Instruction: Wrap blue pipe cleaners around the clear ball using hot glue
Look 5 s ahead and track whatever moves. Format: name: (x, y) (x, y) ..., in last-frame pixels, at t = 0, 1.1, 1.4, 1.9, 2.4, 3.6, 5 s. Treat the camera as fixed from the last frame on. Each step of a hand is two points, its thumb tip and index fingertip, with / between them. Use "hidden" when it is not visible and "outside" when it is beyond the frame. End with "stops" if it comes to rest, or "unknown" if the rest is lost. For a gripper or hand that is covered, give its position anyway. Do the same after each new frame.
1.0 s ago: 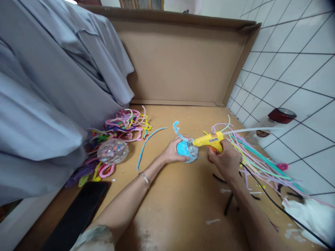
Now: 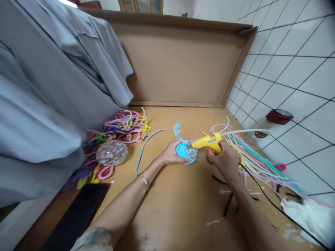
right hand: (211, 148)/(215, 150) (212, 149)/(217, 151) (211, 149)/(217, 151) (211, 149)/(217, 150) (211, 149)/(217, 151) (212, 150)/(219, 152) (208, 147)/(213, 140)

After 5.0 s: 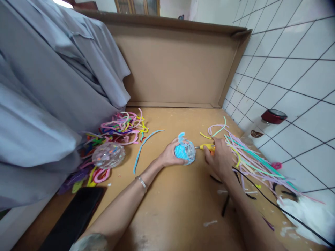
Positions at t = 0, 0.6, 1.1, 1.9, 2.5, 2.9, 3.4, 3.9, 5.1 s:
blue pipe cleaner: (181, 138) (213, 158) (183, 143) (209, 161) (206, 167) (203, 169) (200, 174) stops
left hand: (188, 164)/(189, 145) (188, 163)/(190, 146) (187, 163)/(190, 146) (187, 163)/(188, 146) (188, 163)/(189, 146) (188, 162)/(189, 146) (184, 144)/(188, 146) (187, 148)/(188, 146) (183, 143)/(187, 145)
right hand: (206, 147)/(210, 140) (196, 152)/(192, 150) (192, 154)/(190, 150) (193, 154)/(191, 155) (192, 156)/(186, 154) (191, 157)/(185, 154) (190, 158)/(184, 155) (189, 158)/(183, 156) (189, 158)/(184, 158)

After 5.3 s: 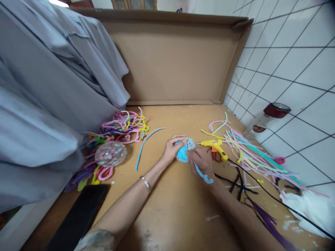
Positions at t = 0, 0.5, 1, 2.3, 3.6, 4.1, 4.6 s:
blue pipe cleaner: (199, 172) (200, 171) (201, 167) (204, 164) (207, 156) (209, 151) (210, 154)
left hand: (186, 142)/(188, 141) (185, 141)/(188, 141) (188, 145)/(189, 141) (187, 146)/(188, 141) (187, 151)/(190, 142) (192, 161)/(190, 139) (190, 163)/(193, 142)
right hand: (189, 155)/(185, 155) (190, 155)/(184, 154) (189, 155)/(184, 151) (187, 157)/(189, 159) (190, 152)/(189, 151) (192, 151)/(191, 148) (193, 151)/(192, 147)

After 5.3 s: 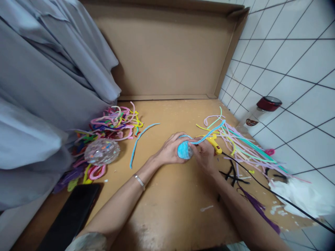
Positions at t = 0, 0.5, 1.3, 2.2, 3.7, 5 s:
clear ball partly wrapped in blue: (185, 149) (179, 141) (179, 140) (180, 143) stops
yellow hot glue gun: (214, 143) (210, 139) (204, 130) (200, 131) stops
blue pipe cleaner: (207, 135) (187, 115) (188, 115) (195, 120) (196, 122) (197, 123)
left hand: (186, 160)/(192, 141) (182, 151)/(179, 131) (182, 151)/(178, 130) (184, 154)/(183, 132) stops
right hand: (191, 143)/(188, 143) (207, 138)/(215, 139) (205, 136)/(211, 139) (202, 138)/(206, 138) (204, 138)/(209, 142) (204, 138)/(209, 143)

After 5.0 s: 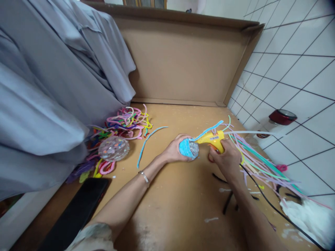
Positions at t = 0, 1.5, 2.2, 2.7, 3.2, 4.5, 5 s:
yellow hot glue gun: (211, 139) (212, 138) (212, 138) (212, 138) (212, 139) (224, 140) (218, 146)
right hand: (213, 146)/(218, 151) (213, 146)/(218, 151) (213, 146)/(218, 151) (213, 146)/(218, 151) (212, 146)/(218, 151) (220, 144)/(225, 147) (215, 149)/(223, 149)

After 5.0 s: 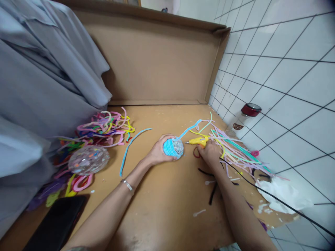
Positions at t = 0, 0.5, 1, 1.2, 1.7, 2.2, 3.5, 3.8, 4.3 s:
blue pipe cleaner: (188, 129) (190, 139) (193, 149) (192, 151) (189, 155) (187, 155) (189, 152) stops
right hand: (200, 145)/(206, 144) (180, 145)/(178, 144) (179, 149)/(178, 150) (178, 149)/(177, 150) (179, 151)/(174, 151) (178, 150)/(172, 150) (177, 149)/(174, 151) (177, 150)/(173, 150) (177, 150)/(173, 148)

